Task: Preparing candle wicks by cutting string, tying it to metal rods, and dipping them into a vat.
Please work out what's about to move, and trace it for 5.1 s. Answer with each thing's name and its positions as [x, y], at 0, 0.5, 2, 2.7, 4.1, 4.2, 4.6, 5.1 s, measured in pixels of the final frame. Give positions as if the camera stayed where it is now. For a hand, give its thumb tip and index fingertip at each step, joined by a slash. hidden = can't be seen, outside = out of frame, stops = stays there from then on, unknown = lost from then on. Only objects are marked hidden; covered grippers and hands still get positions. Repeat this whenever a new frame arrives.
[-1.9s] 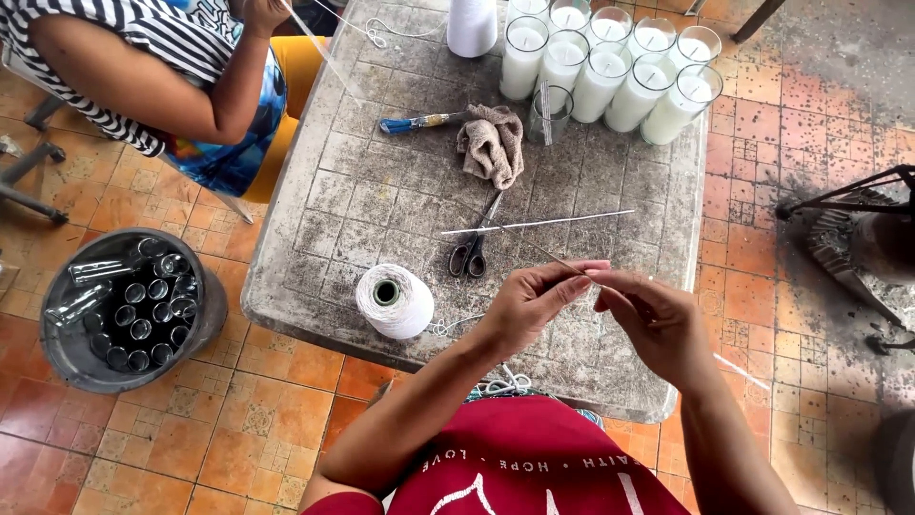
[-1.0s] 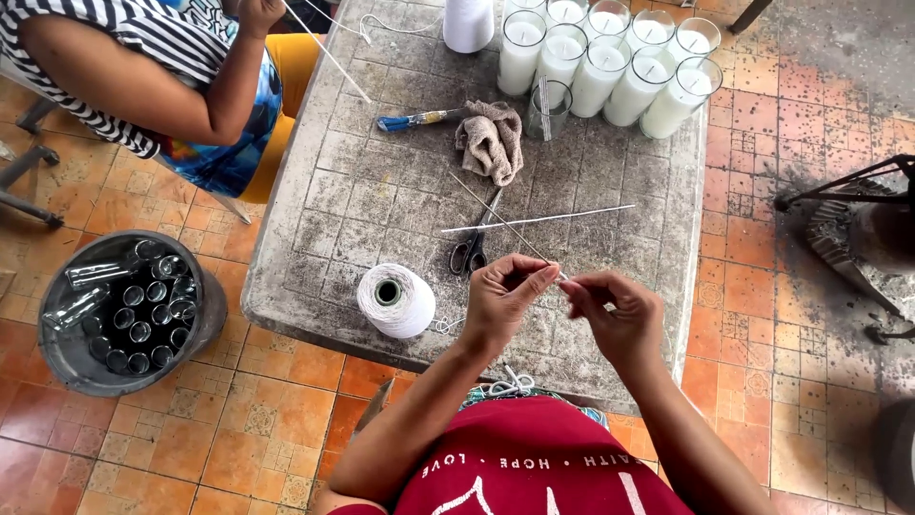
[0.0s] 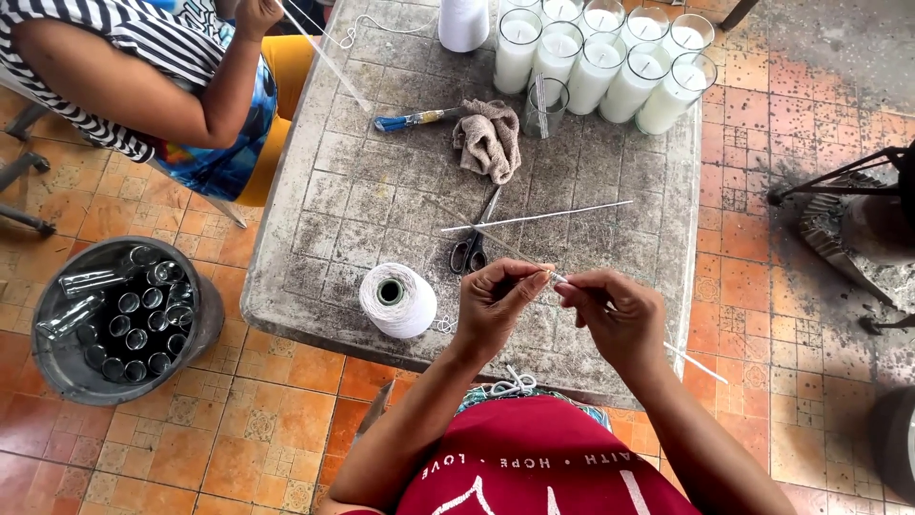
thin metal rod wrapped in white string: [580, 292] [578, 291] [557, 294] [553, 306] [572, 301] [571, 303] [571, 301] [583, 302]
left hand: [545, 279]/[542, 277] [543, 272]/[538, 269] [530, 271]/[541, 266] [525, 274]/[516, 284] [544, 286]/[542, 289] [543, 284]/[541, 287] [535, 282]/[532, 284] [533, 277]/[532, 282]
right hand: [561, 287]/[562, 285] [556, 289]/[562, 281] [556, 286]/[554, 318] [552, 305]/[552, 339] [562, 293]/[555, 313] [553, 296]/[546, 307] [554, 287]/[545, 308] [553, 282]/[547, 288]

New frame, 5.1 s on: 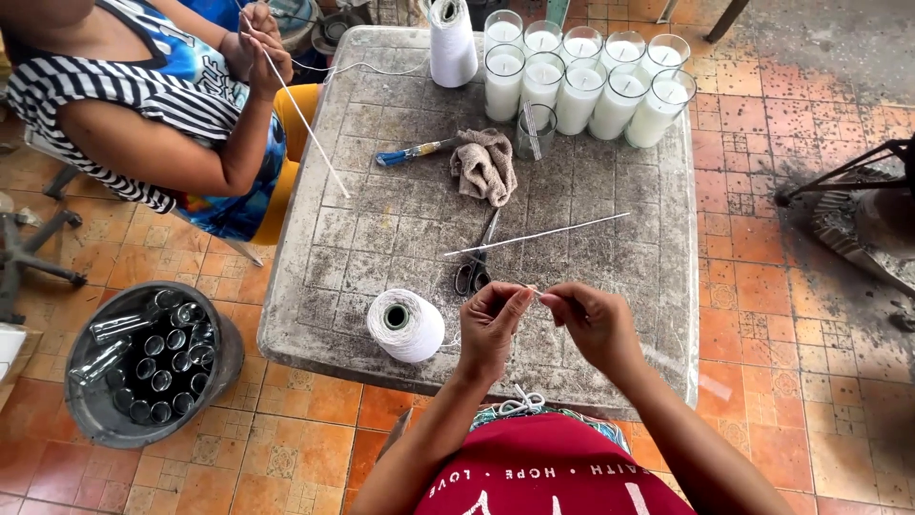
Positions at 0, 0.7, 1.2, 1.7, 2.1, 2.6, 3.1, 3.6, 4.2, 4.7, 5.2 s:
thin metal rod wrapped in white string: [579, 315] [603, 324] [599, 325] [590, 321] [595, 323] [592, 318] [608, 318] [616, 316] [607, 325] [608, 331] [600, 324]
left hand: [529, 293]/[529, 299] [541, 294]/[541, 301] [533, 292]/[531, 301] [526, 296]/[526, 305] [526, 299]/[525, 307] [521, 297]/[519, 307] [524, 298]/[531, 299] [524, 296]/[525, 301] [526, 307]/[523, 312] [522, 311]/[520, 316] [517, 307]/[516, 315]
right hand: [549, 297]/[544, 303] [552, 315]/[549, 298] [548, 302]/[547, 298] [543, 303]/[545, 300] [543, 312]/[541, 300] [538, 313]/[535, 301] [555, 303]/[546, 305] [539, 301]/[537, 299] [545, 313]/[541, 309] stops

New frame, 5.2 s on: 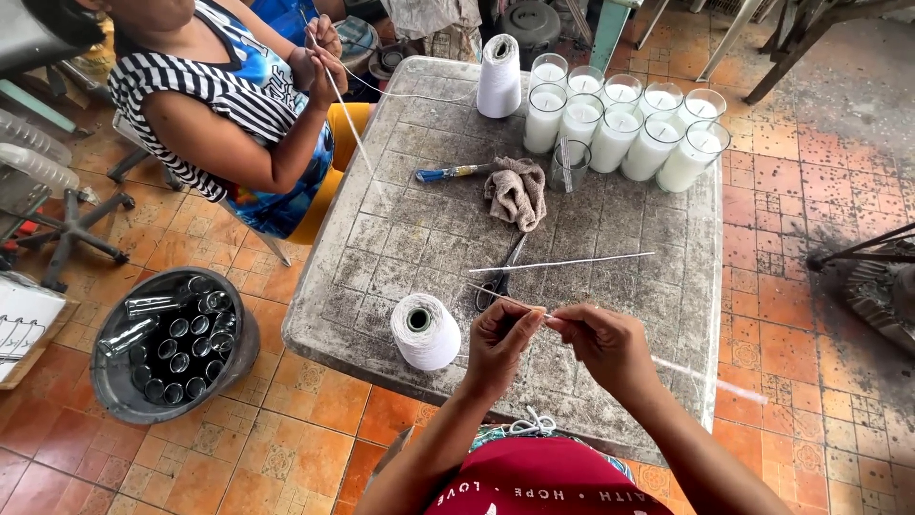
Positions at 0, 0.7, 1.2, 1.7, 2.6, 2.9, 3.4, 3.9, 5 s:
thin metal rod wrapped in white string: [616, 340] [618, 353] [612, 361] [617, 351] [628, 346] [628, 351] [632, 359] [634, 354] [632, 344]
left hand: [537, 316]/[535, 324] [538, 317]/[534, 324] [543, 321]/[541, 324] [540, 314]/[538, 322] [542, 301]/[542, 309] [543, 304]/[552, 302] [543, 307]/[544, 306] [546, 305]/[546, 310] [555, 307]/[558, 306]
right hand: [559, 320]/[552, 319] [559, 323]/[548, 329] [563, 329]/[554, 342] [564, 322]/[554, 329] [557, 316]/[558, 305] [563, 313]/[552, 315] [567, 313]/[555, 327] [565, 316]/[556, 317] [574, 305]/[560, 323]

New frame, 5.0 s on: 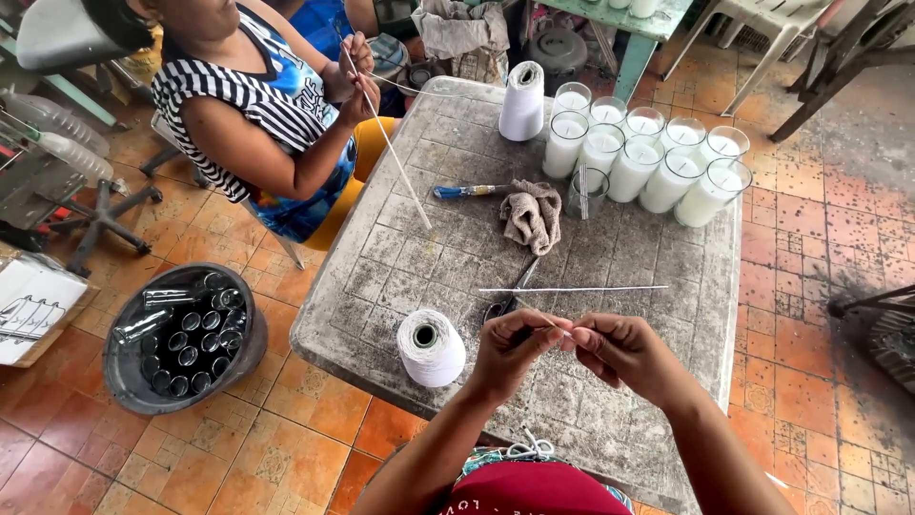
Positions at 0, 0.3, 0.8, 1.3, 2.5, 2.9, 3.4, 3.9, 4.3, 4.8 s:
thin metal rod wrapped in white string: [636, 379] [647, 373] [643, 386] [633, 387] [585, 385] [604, 390] [621, 357] [633, 367] [613, 365] [613, 365]
left hand: [560, 334]/[563, 334] [566, 323]/[575, 322] [555, 317]/[563, 317] [556, 317]/[557, 318] [521, 323]/[511, 327] [534, 332]/[524, 335] [544, 339]/[537, 339] [534, 327]/[530, 333] [530, 326]/[526, 334] [523, 320]/[528, 318]
right hand: [580, 333]/[565, 351] [580, 332]/[569, 339] [586, 337]/[574, 361] [576, 347]/[565, 364] [533, 357]/[533, 370] [549, 362]/[547, 373] [547, 346]/[545, 335] [542, 340]/[548, 335] [547, 342]/[537, 345] [542, 330]/[533, 339]

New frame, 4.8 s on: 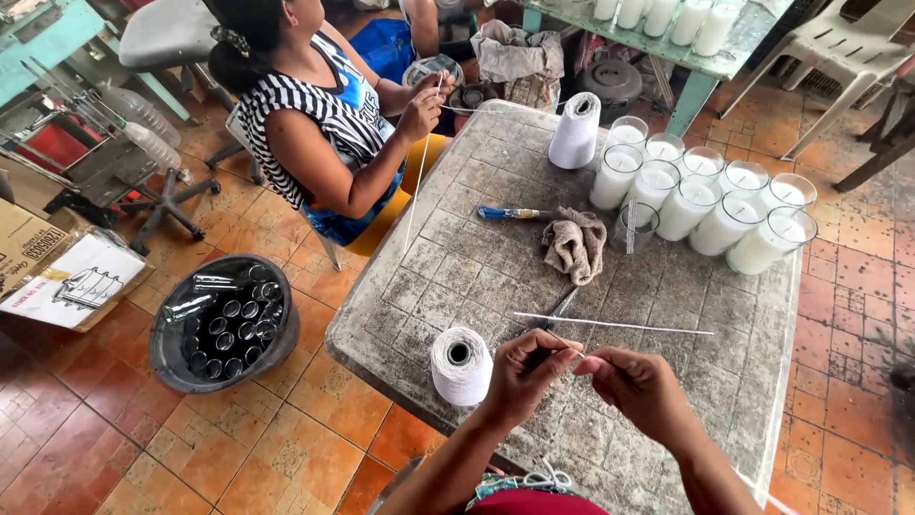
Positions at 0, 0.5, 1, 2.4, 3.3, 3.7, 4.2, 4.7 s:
thin metal rod wrapped in white string: [663, 415] [663, 391] [701, 391] [780, 401] [805, 406] [787, 397] [774, 405] [772, 405]
white wick string: hidden hidden hidden [601, 382] [628, 392] [610, 385] [603, 394] [597, 396]
left hand: [571, 355]/[576, 354] [556, 337]/[554, 341] [576, 349]/[578, 352] [589, 372]/[587, 382] [612, 418]/[619, 422] [593, 383]/[599, 396] [586, 390]/[585, 402] [594, 384]/[587, 387]
right hand: [588, 367]/[578, 375] [583, 346]/[572, 352] [589, 354]/[586, 350] [616, 408]/[624, 416] [642, 393]/[643, 399] [628, 394]/[611, 392] [612, 406]/[613, 412] [597, 423]/[592, 417]

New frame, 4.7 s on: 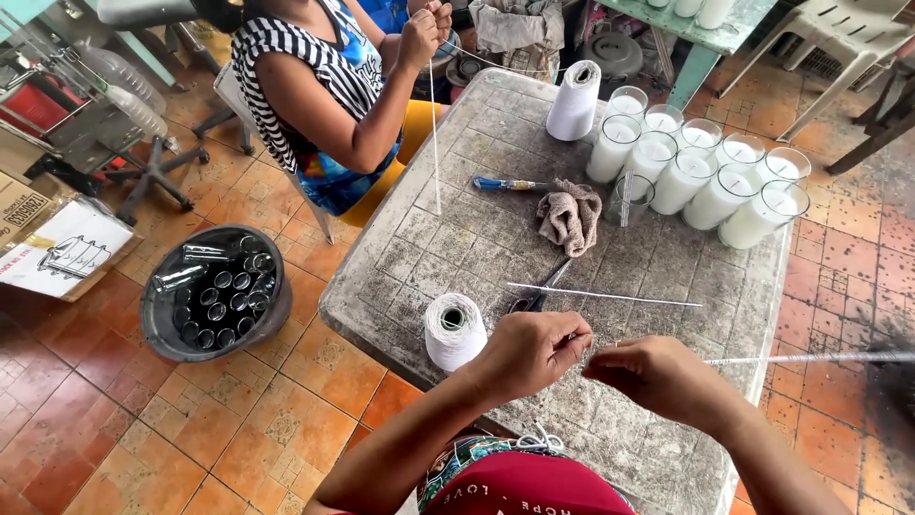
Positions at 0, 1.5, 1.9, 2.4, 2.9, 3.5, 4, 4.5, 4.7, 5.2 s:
thin metal rod wrapped in white string: [758, 359] [665, 343] [593, 329] [591, 351] [636, 374] [592, 392] [600, 352] [652, 368] [673, 374] [728, 391]
white wick string: [589, 353] hidden [528, 310] [530, 311] [532, 314] [520, 325] [524, 329] [578, 334] [575, 334] [587, 324]
left hand: [587, 341]/[581, 344] [551, 353]/[544, 347] [508, 327]/[514, 320] [525, 323]/[519, 309] [526, 317]/[528, 318] [496, 331]/[511, 342] [278, 407]/[279, 395] unknown
right hand: [589, 380]/[584, 374] [551, 362]/[571, 370] [537, 315]/[542, 307] [527, 314]/[530, 309] [541, 325]/[537, 327] [538, 314]/[526, 319] [555, 325]/[551, 324] [664, 346]/[659, 342] [661, 343]/[655, 335] [667, 335]/[661, 329]

